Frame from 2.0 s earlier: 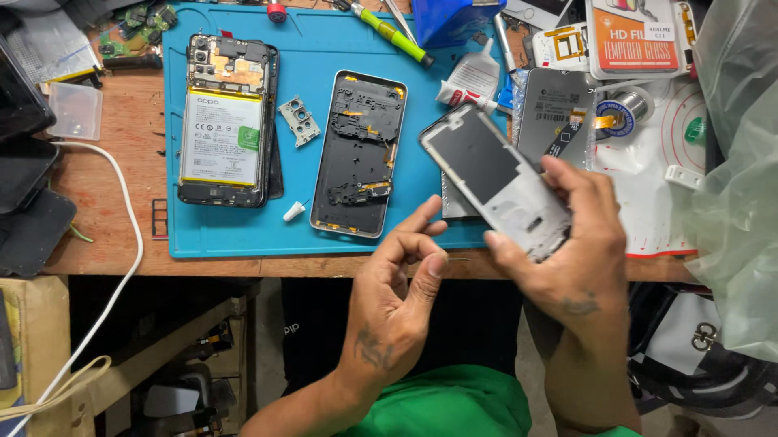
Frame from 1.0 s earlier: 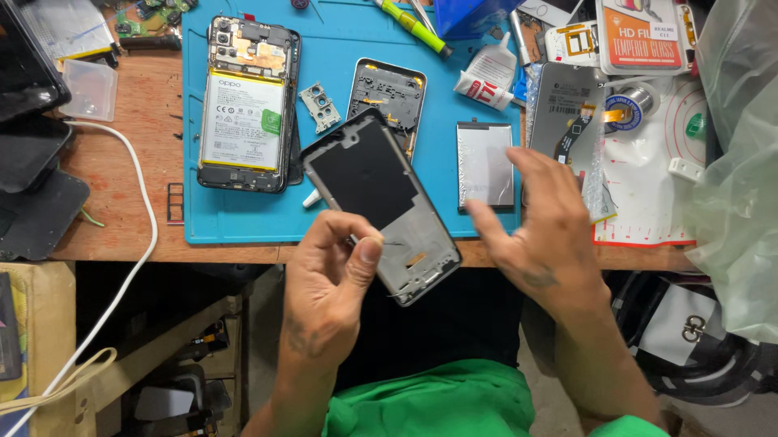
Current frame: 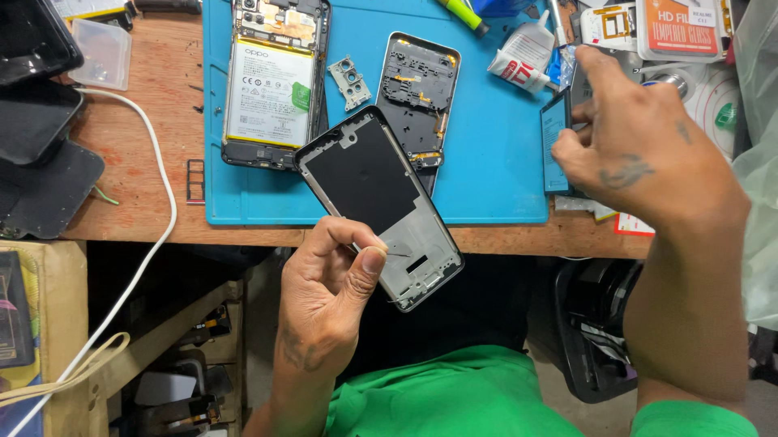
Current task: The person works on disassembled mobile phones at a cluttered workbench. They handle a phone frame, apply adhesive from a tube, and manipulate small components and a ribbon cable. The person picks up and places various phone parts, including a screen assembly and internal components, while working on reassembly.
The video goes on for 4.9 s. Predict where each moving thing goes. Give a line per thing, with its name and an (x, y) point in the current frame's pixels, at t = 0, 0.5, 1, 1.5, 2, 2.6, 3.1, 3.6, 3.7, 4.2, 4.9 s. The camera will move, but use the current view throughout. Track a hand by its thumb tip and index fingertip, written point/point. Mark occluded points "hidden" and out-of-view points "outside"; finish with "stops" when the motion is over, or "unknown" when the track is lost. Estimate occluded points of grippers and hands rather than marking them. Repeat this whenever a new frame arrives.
phone middle frame, black and silver: (379, 208) (391, 206) (494, 158) (530, 169) (493, 183) (485, 183) stops
silver phone battery: (556, 143) (510, 139) (528, 152) stops
tiny thin metal strip: (397, 254) (410, 255) (379, 222) (336, 175) (207, 245) (436, 267) (462, 250) (461, 239) (438, 260) (489, 266) hidden
left hand: (380, 251)/(377, 253) (393, 253)/(389, 255) (507, 197)/(494, 202) (315, 183)/(314, 189) (201, 254)/(191, 251) (414, 269)/(413, 270) (442, 273)/(441, 277) (433, 266)/(415, 270) (427, 263)/(410, 267) (470, 295)/(449, 290) (450, 277)/(445, 264)
right hand: (571, 137)/(587, 48) (500, 144)/(531, 97) (532, 184)/(541, 136) (564, 181)/(581, 148) (521, 188)/(539, 161) (524, 212)/(538, 189) (475, 246)/(481, 240) (499, 232)/(506, 236) (511, 223)/(516, 228) (493, 247)/(506, 244) (541, 240)/(544, 243)

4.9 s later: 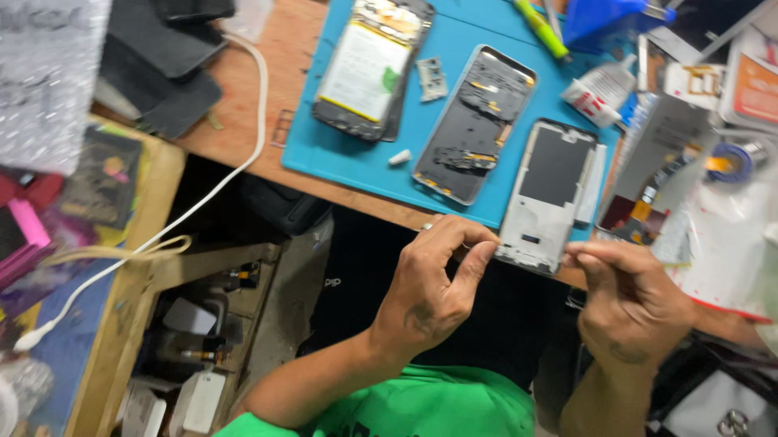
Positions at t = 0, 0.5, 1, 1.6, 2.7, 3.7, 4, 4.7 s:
phone middle frame, black and silver: (548, 197) (572, 193) (572, 201) (541, 307) (538, 318) stops
tiny thin metal strip: hidden hidden hidden (601, 240) (565, 248) (556, 242) stops
left hand: (495, 252)/(492, 242) (554, 250)/(522, 185) (581, 193)/(564, 193) (527, 294)/(528, 296) (532, 288)/(525, 298) (539, 248)/(541, 242) (541, 246)/(538, 245) (539, 247)/(536, 251)
right hand: (583, 251)/(586, 254) (601, 254)/(596, 251) (610, 260)/(605, 256) (601, 250)/(622, 242) (578, 251)/(584, 243) (566, 245)/(576, 233) stops

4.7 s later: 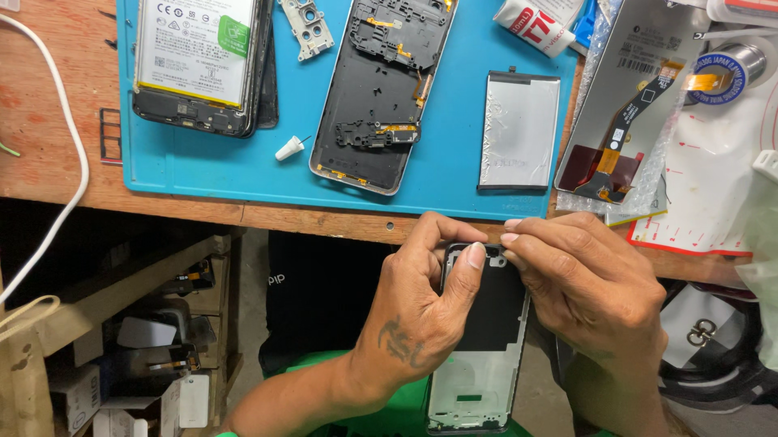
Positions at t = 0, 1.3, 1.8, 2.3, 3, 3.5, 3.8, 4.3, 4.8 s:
tiny thin metal strip: (494, 244) hidden (490, 242) (491, 244) (484, 243) (485, 244) (486, 245) (489, 253) (486, 260)
left hand: (479, 250)/(479, 246) (479, 242)/(470, 252) (480, 243)/(471, 256) (464, 239)/(477, 250) (472, 238)/(466, 257) (476, 244)/(467, 257) (463, 246)/(470, 249) (475, 268)/(472, 254) (471, 278)/(468, 261)
right hand: (507, 245)/(519, 232) (523, 241)/(521, 221) (510, 246)/(515, 237) (507, 243)/(515, 245) (507, 248)/(506, 241) (505, 248)/(505, 244) (504, 249)/(508, 242) (505, 256)/(511, 250) (501, 266)/(511, 255)

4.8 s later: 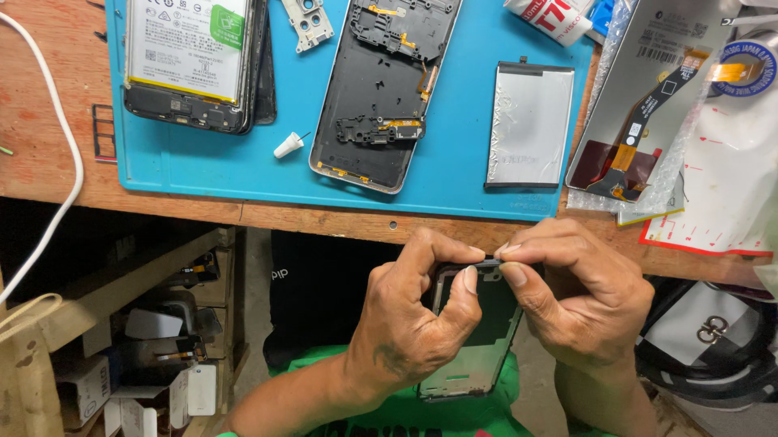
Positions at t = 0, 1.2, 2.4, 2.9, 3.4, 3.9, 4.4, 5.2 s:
phone middle frame, black and silver: (475, 330) (482, 343) (442, 372) (427, 356) (419, 362) (429, 341) (483, 303) (523, 175)
left hand: (474, 276)/(470, 258) (471, 279)/(466, 263) (462, 291)/(455, 271) (422, 262)/(418, 252) (410, 263)/(410, 249) (404, 253)/(406, 242) (421, 240)/(423, 219) (413, 284)/(409, 278)
right hand: (506, 264)/(516, 253) (511, 269)/(527, 246) (479, 276)/(492, 264) (502, 176)/(537, 187) outside outside (449, 340)/(551, 224) (472, 219)/(575, 176)

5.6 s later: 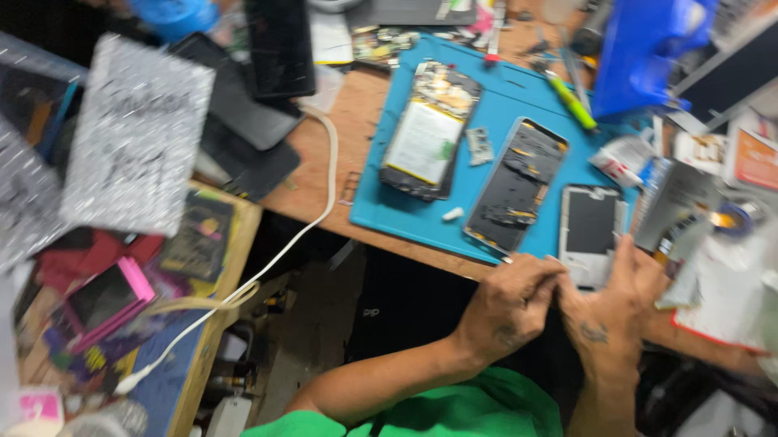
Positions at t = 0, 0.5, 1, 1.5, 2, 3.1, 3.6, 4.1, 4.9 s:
phone middle frame, black and silver: (590, 237) (564, 238) (551, 239) stops
screen assembly with ribbon cable on bubble wrap: (672, 216) (672, 216) (672, 216) (672, 216) (675, 221) outside (712, 236) (684, 224) (629, 264)
left hand: (548, 282)/(557, 270) (560, 271)/(567, 261) (547, 267)/(555, 260) (542, 264)/(548, 257) (550, 263)/(557, 256) (554, 265)/(559, 259) (553, 266)/(560, 259) (543, 260)/(551, 253) (420, 373)/(421, 370)
right hand: (559, 268)/(626, 235) (569, 273)/(647, 242) (708, 311)/(756, 301) (682, 289)/(736, 283) (654, 255)/(726, 241) outside (715, 267)/(756, 253) (690, 254)/(735, 244) (664, 257)/(692, 275)

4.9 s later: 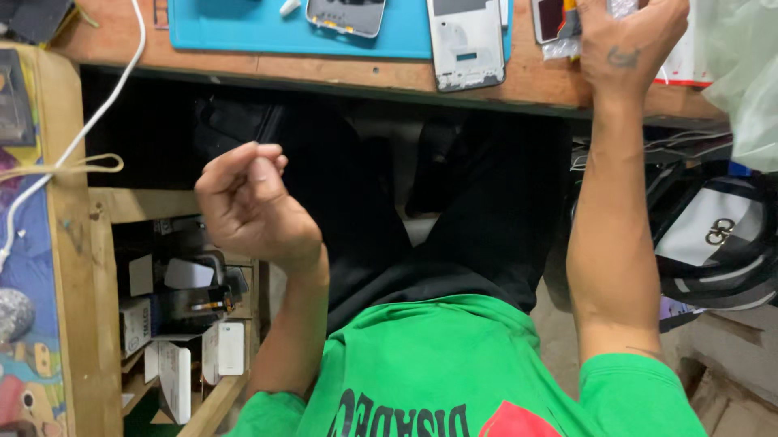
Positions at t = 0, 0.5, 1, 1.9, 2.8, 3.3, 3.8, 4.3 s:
screen assembly with ribbon cable on bubble wrap: (559, 24) hidden hidden outside outside outside outside outside
left hand: (260, 159)/(253, 150) (225, 226)/(218, 220) (267, 215)/(263, 208) (407, 255)/(413, 246) (460, 245)/(465, 232) (429, 212)/(428, 210) (441, 161)/(440, 162) (440, 146)/(439, 146)

